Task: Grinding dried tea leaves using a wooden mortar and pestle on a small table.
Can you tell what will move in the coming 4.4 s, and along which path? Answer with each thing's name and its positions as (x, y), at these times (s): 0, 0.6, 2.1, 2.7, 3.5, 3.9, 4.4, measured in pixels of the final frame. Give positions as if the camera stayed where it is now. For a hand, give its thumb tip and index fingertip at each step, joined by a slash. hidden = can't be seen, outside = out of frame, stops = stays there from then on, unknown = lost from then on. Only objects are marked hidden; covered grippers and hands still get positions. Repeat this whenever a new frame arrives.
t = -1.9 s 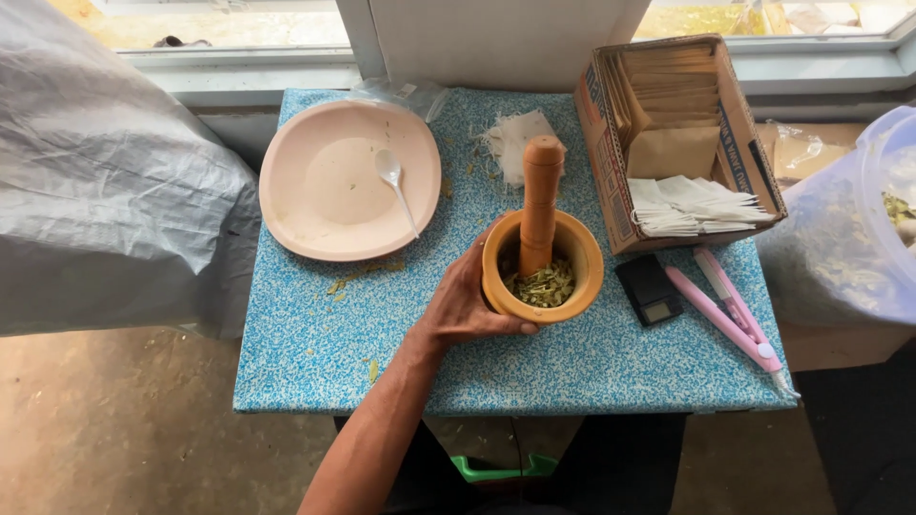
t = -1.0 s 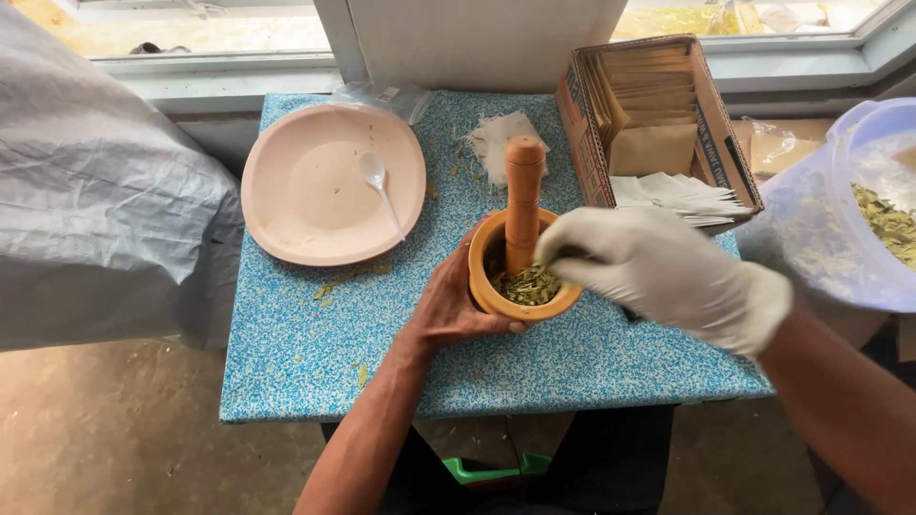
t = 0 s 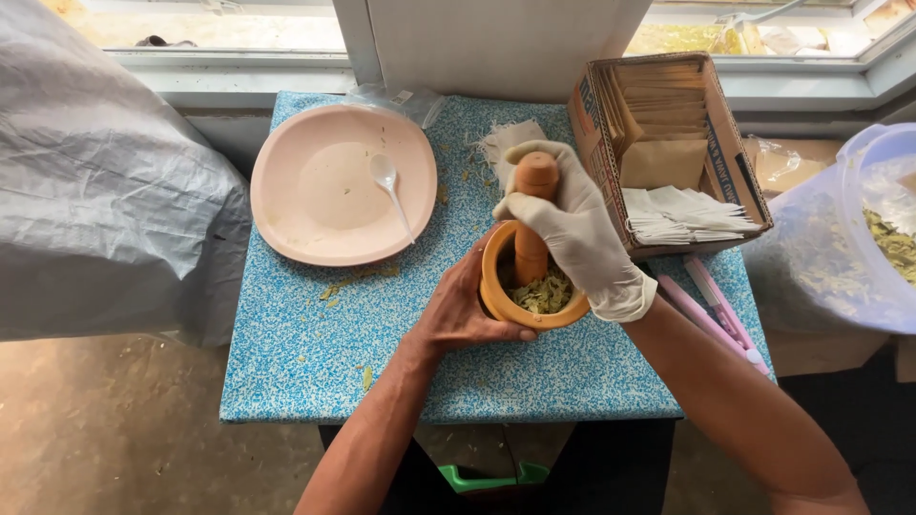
wooden pestle: (532, 217) (561, 256) (573, 236) (589, 232) (566, 249) (582, 250) (547, 243)
left hand: (540, 339)/(506, 216) (541, 339)/(511, 216) (542, 342)/(514, 221) (544, 344)/(520, 225) stops
right hand: (505, 197)/(517, 147) (544, 209)/(544, 237) (575, 199)/(566, 228) (613, 185)/(599, 222) (546, 228)/(540, 259) (580, 219)/(572, 252) (526, 211)/(528, 239)

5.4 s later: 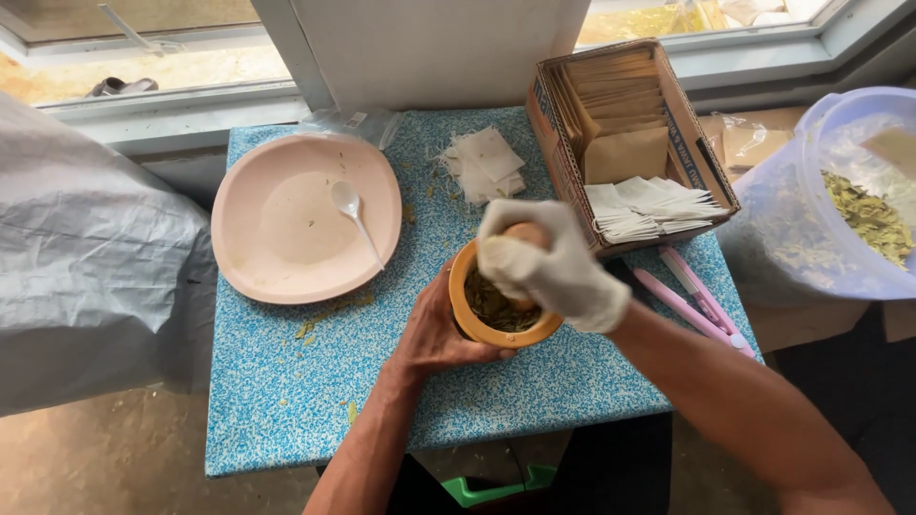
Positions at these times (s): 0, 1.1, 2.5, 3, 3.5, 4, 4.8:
wooden pestle: (524, 265) (505, 283) (503, 281) (501, 294) (524, 273) (536, 245) (517, 259)
right hand: (482, 237)/(493, 263) (463, 252)/(474, 274) (468, 252)/(478, 278) (461, 275)/(472, 297) (501, 227)/(504, 258) (496, 226)/(499, 245) (512, 213)/(516, 242)

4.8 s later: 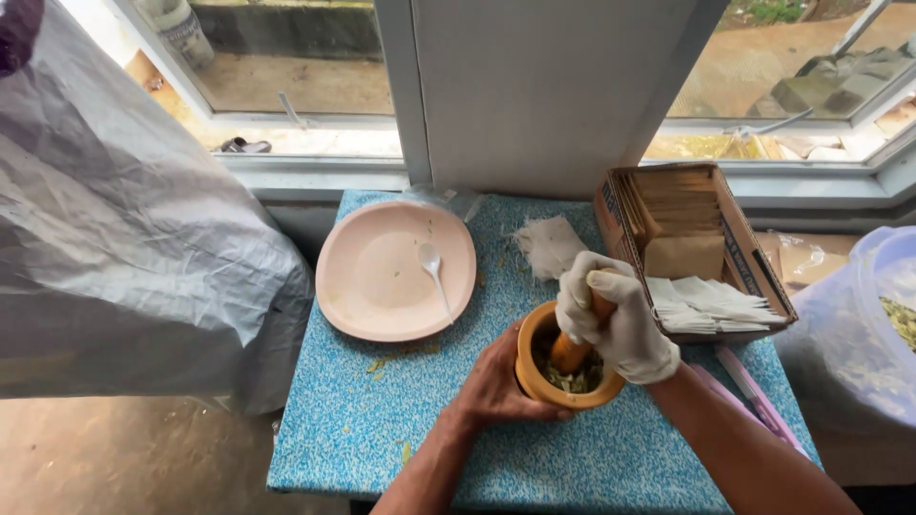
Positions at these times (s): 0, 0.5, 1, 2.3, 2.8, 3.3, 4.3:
wooden pestle: (587, 320) (560, 323) (577, 322) (579, 327) (581, 342) (600, 327) (604, 331)
right hand: (587, 281)/(587, 306) (529, 298)/(536, 316) (554, 288)/(560, 310) (568, 295)/(568, 326) (552, 315)/(556, 337) (565, 309)/(566, 334) (587, 303)/(581, 331)

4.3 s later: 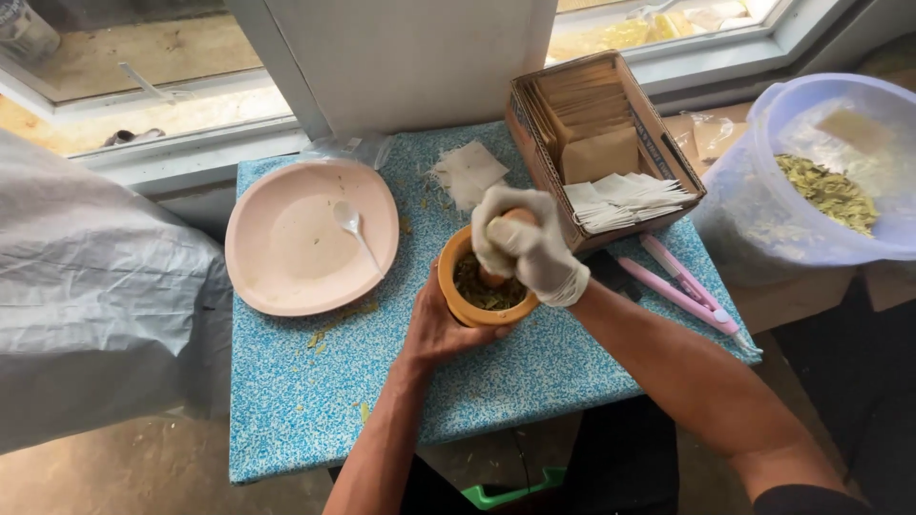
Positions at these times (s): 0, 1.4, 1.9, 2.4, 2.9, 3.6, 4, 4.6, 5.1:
wooden pestle: (505, 249) (512, 224) (504, 243) (496, 245) (488, 256) (492, 254) (514, 242) (502, 238) (519, 238)
left hand: (517, 327)/(463, 240) (513, 329)/(465, 245) (518, 329)/(466, 251) (515, 331)/(466, 247) (514, 332)/(466, 250) (513, 336)/(467, 260) (516, 330)/(466, 248) stops
right hand: (480, 225)/(485, 255) (492, 198)/(495, 229) (478, 218)/(483, 249) (471, 211)/(475, 241) (443, 230)/(452, 253) (448, 243)/(451, 262) (475, 210)/(473, 231) (481, 217)/(486, 248) (495, 208)/(494, 239)

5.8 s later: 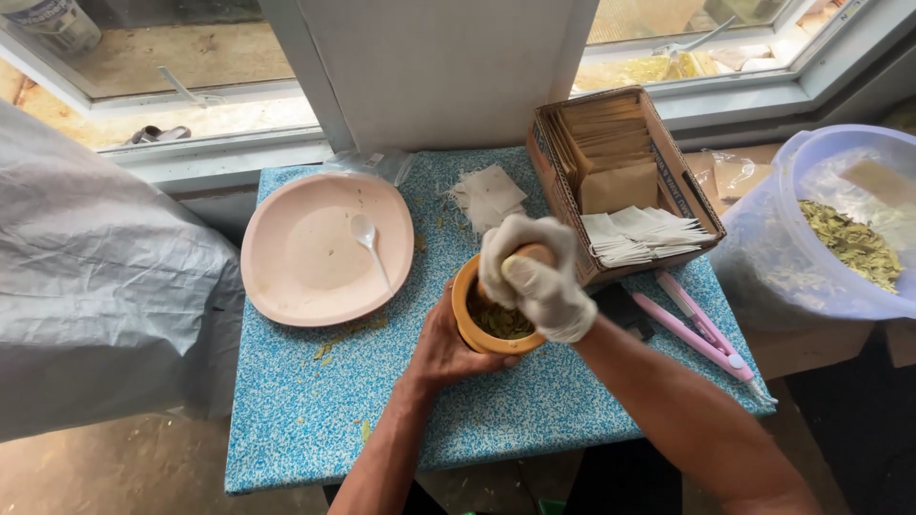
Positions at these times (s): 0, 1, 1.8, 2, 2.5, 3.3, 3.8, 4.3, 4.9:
wooden pestle: (517, 278) (490, 277) (504, 271) (533, 254) (512, 280) (521, 281) (514, 268) (503, 257) (501, 257)
left hand: (525, 361)/(482, 267) (521, 364)/(484, 287) (528, 362)/(484, 276) (530, 361)/(485, 273) (526, 362)/(484, 271) (526, 364)/(483, 266) stops
right hand: (497, 256)/(500, 285) (461, 262)/(462, 279) (486, 242)/(486, 265) (528, 213)/(523, 241) (480, 251)/(482, 273) (497, 249)/(500, 273) (485, 231)/(485, 254) (461, 231)/(481, 169) (547, 249)/(511, 236)

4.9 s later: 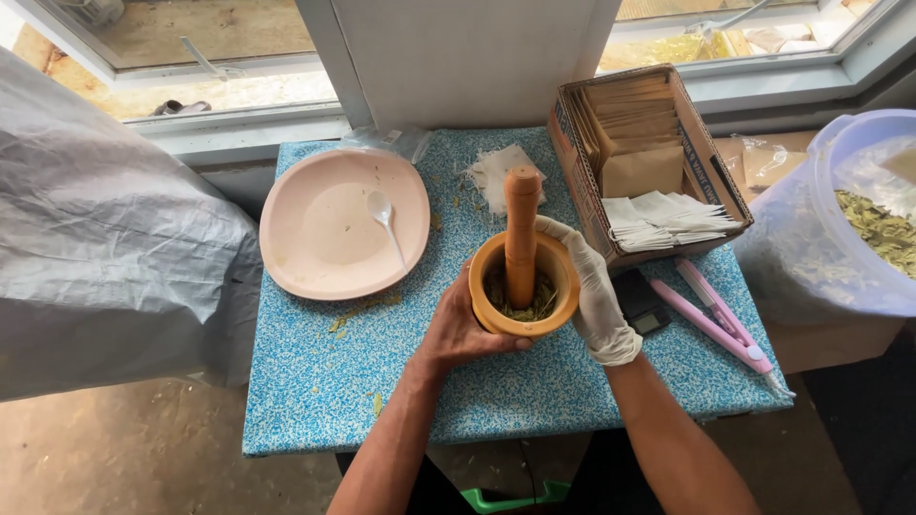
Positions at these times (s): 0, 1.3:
right hand: (570, 231)/(533, 217) (547, 257)/(528, 229)

